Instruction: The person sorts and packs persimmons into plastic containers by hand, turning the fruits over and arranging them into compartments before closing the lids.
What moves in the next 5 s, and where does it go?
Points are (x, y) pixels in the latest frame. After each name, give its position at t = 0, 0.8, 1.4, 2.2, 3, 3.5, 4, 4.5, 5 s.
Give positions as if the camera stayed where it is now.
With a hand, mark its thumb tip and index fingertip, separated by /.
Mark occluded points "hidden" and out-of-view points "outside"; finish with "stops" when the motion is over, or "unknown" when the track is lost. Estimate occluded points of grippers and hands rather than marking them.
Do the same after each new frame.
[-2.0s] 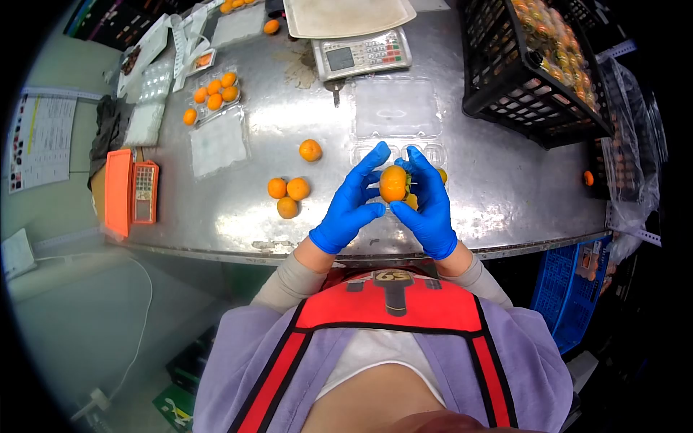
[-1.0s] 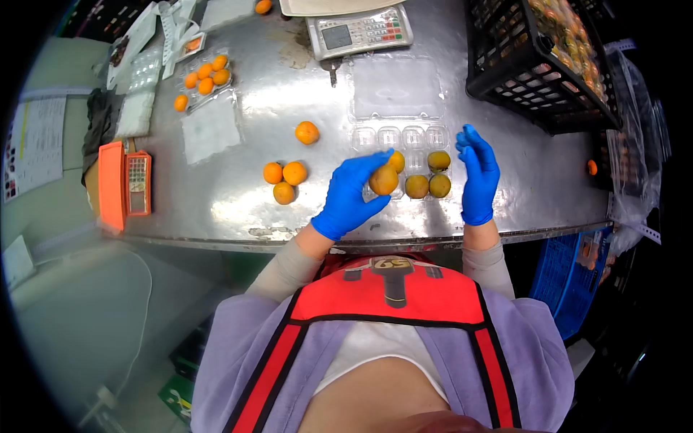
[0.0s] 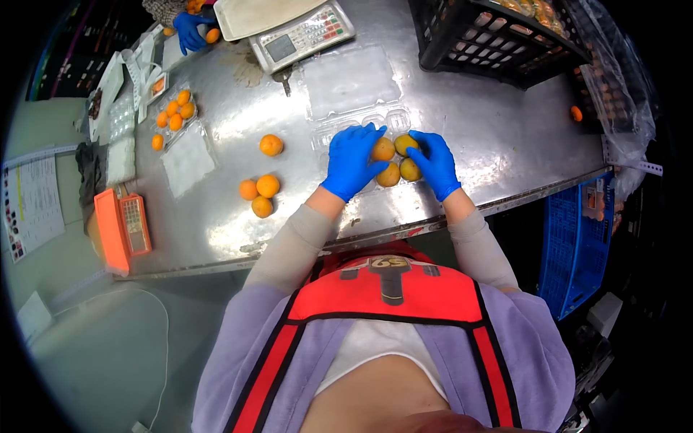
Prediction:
yellow-orange persimmon: (382, 149) (381, 148) (394, 160) (201, 246) (191, 231) stops
clear plastic clamshell container: (361, 126) (361, 127) (369, 134) (184, 249) (179, 234) stops
left hand: (383, 163)/(384, 131) (359, 167)/(353, 136) (319, 146)/(330, 144) (181, 290)/(177, 274) (184, 266)/(181, 274) (136, 239)/(119, 244) (123, 161)/(108, 160) (130, 166)/(128, 167) (130, 161)/(127, 158)
right hand: (410, 150)/(413, 135) (415, 156)/(420, 134) (424, 133)/(417, 129) (192, 229)/(187, 199) (284, 150)/(284, 127) (285, 152)/(289, 126) (301, 150)/(306, 125) (304, 141)/(310, 119) (298, 144)/(303, 123)

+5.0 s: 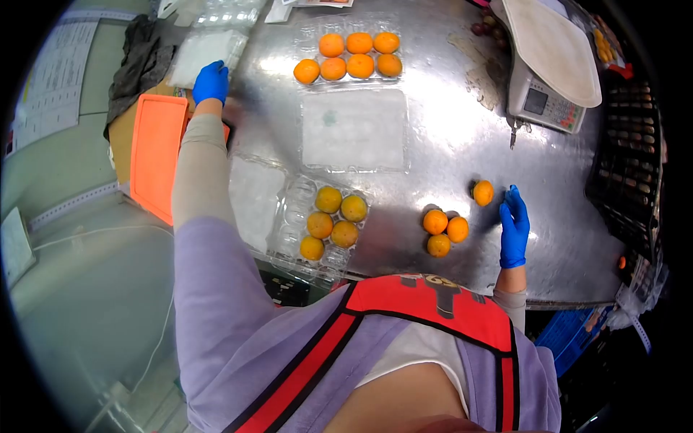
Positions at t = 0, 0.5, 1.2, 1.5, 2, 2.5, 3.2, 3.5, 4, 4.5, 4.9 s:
clear plastic clamshell container: (219, 31) (224, 23) (222, 24) (195, 10) (535, 206) (549, 273) (566, 261) (563, 251) stops
orange persimmon: (483, 193) (483, 193) (483, 193) (483, 193) (483, 193) (483, 193) (483, 193) (483, 193) (483, 193) (486, 196) (576, 278)
orange persimmon: (435, 221) (435, 221) (435, 221) (435, 221) (435, 221) (435, 221) (435, 221) (435, 221) (435, 221) (436, 221) (532, 251)
orange persimmon: (437, 245) (437, 245) (437, 245) (437, 245) (437, 245) (437, 245) (437, 245) (437, 245) (437, 245) (433, 233) (517, 268)
left hand: (224, 67)/(219, 61) (226, 63)/(219, 57) (199, 54)/(204, 44) (170, 51)/(174, 35) (449, 289)/(515, 285) (535, 254)/(551, 261) (504, 263)/(530, 246) (464, 236)/(470, 206) (452, 253)/(443, 215) (439, 237)/(447, 205) (520, 272)/(548, 242)
right hand: (503, 208)/(513, 189) (502, 207)/(510, 188) (504, 206)/(510, 189) (502, 203)/(509, 187) (589, 255)/(573, 225) (557, 307)/(573, 307) (565, 306)/(573, 307) (544, 307)/(542, 294) (540, 284)/(543, 262) (482, 203)/(487, 178) (567, 280)/(583, 271)

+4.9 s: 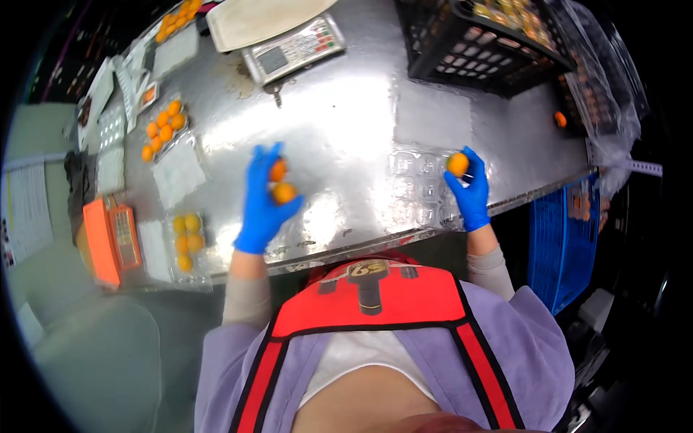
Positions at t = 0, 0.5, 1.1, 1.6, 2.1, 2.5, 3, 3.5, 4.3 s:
clear plastic clamshell container: (431, 155) (431, 155) (431, 155) (431, 155) (431, 155) (431, 155) (431, 155) (431, 157) (502, 145)
orange persimmon: (458, 163) (472, 171) (469, 168) (469, 168) (469, 168) (469, 168) (469, 168) (466, 171) hidden
orange persimmon: (276, 169) (445, 171) (457, 169) (449, 167) (449, 167) (449, 167) (449, 167) (446, 168) (515, 151)
orange persimmon: (284, 194) (433, 183) (445, 179) (434, 166) (429, 165) (429, 165) (429, 165) (423, 165) (499, 151)
orange persimmon: (260, 198) (260, 198) (260, 198) (260, 198) (260, 198) (260, 198) (404, 171) (400, 163) (481, 146)
left hand: (300, 196)/(280, 150) (435, 196)/(460, 164) (445, 188)/(475, 159) (437, 181)/(460, 142) (283, 189)/(264, 147) (272, 207)/(253, 178) (407, 187)/(408, 148) (405, 164)/(387, 145) (419, 207)/(419, 175)
right hand: (447, 174)/(466, 150) (468, 182)/(483, 161) (475, 187)/(481, 169) (471, 194)/(485, 176) (438, 175)/(438, 155) (428, 171)/(431, 150) (468, 174)/(481, 158) (474, 145)/(469, 142) (531, 135)/(539, 131)

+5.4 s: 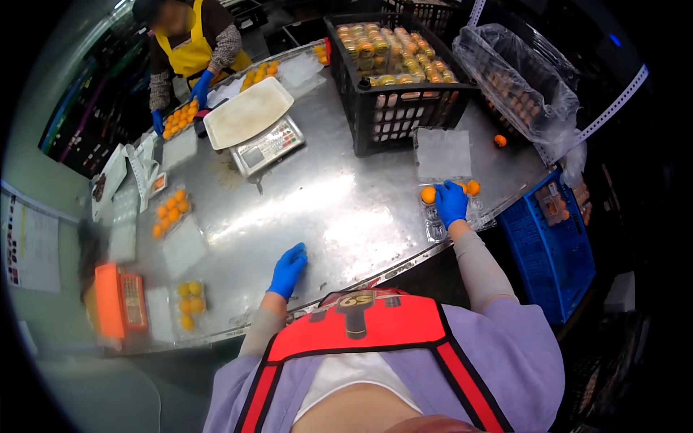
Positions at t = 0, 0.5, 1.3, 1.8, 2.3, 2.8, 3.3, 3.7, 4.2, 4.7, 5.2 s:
clear clamshell container full of persimmons: hidden hidden (391, 75) (396, 70) (404, 61) (298, 220) (302, 226) (306, 236) (300, 229) (286, 226) (286, 229)
white foam sheet: hidden hidden hidden hidden hidden (299, 212) (303, 225) (308, 237) (301, 227) (287, 223) (286, 247)
left hand: (304, 259)/(302, 247) (267, 282)/(262, 270) (263, 283)/(256, 271) (264, 277)/(258, 264) (281, 253)/(277, 238) (252, 232)/(267, 218) (253, 241)/(249, 233) (280, 241)/(271, 232) (329, 250)/(317, 230) (303, 244)/(293, 232) (217, 208)/(211, 191)
right hand: (439, 192)/(441, 182) (408, 68)/(407, 55) (385, 87)/(377, 74) (389, 70)/(382, 59) (463, 52)/(462, 28) (334, 219)/(317, 215) (332, 197)/(326, 183) (344, 234)/(344, 241) (329, 242)/(327, 245) (304, 239)/(304, 243) (321, 250)/(321, 253)

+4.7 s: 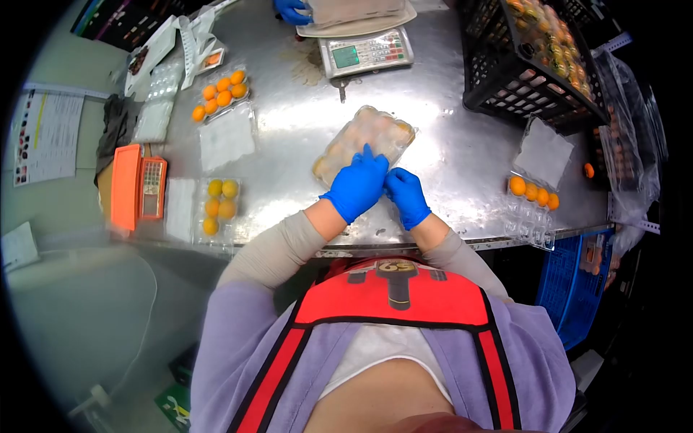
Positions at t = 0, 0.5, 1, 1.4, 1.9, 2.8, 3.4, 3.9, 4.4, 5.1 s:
clear clamshell container full of persimmons: (364, 152) (363, 155) (360, 161) (387, 179) (387, 180) (387, 180) (387, 180) (403, 166) (398, 172) (398, 172)
white foam sheet: (364, 147) (354, 174) (349, 181) (362, 184) (355, 180) (381, 112) (382, 111) (387, 100) stops
orange persimmon: hidden hidden (371, 150) (399, 181) (399, 181) (399, 181) (399, 181) (414, 165) stops
left hand: (380, 181)/(373, 164) (289, 108)/(288, 85) (349, 197)/(322, 166) (357, 189)/(345, 152) (341, 180)/(336, 148) (346, 131)/(352, 118) (332, 187)/(327, 168) (342, 169)/(344, 162) (406, 182)/(409, 155) (409, 174)/(421, 155)
right hand: (385, 178)/(382, 182) (392, 191)/(390, 195) (406, 152)/(414, 130) (437, 195)/(447, 169) (377, 186)/(360, 175) (417, 130)/(413, 114) (445, 165)/(446, 151) (454, 157)/(450, 150) (458, 161)/(452, 155) (457, 169)/(451, 159)

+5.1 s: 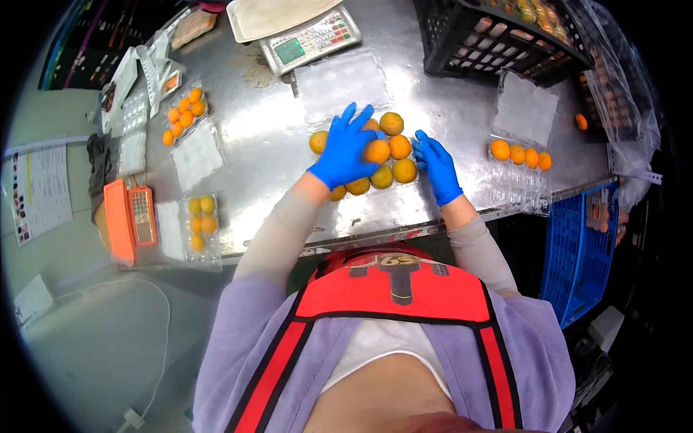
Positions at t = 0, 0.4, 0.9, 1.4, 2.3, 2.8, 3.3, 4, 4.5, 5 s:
orange persimmon: (377, 152) (353, 147) (354, 151) (349, 159) (342, 154) (326, 162) (331, 158) (324, 155) (322, 153) (310, 148)
left hand: (370, 159)/(380, 136) (351, 168)/(351, 127) (352, 180)/(333, 120) (349, 177)/(342, 121) (331, 179)/(303, 114) (331, 189)/(297, 117) (315, 180)/(304, 118) (339, 176)/(295, 115) (334, 179)/(296, 117) (322, 176)/(280, 109)
right hand: (424, 144)/(417, 133) (397, 148)/(390, 126) (355, 172)/(368, 112) (351, 179)/(358, 136) (346, 175)/(376, 103) (345, 170)/(366, 101) (336, 178)/(362, 106) (337, 167)/(358, 97) (346, 143)/(355, 94) (358, 104)/(354, 75)

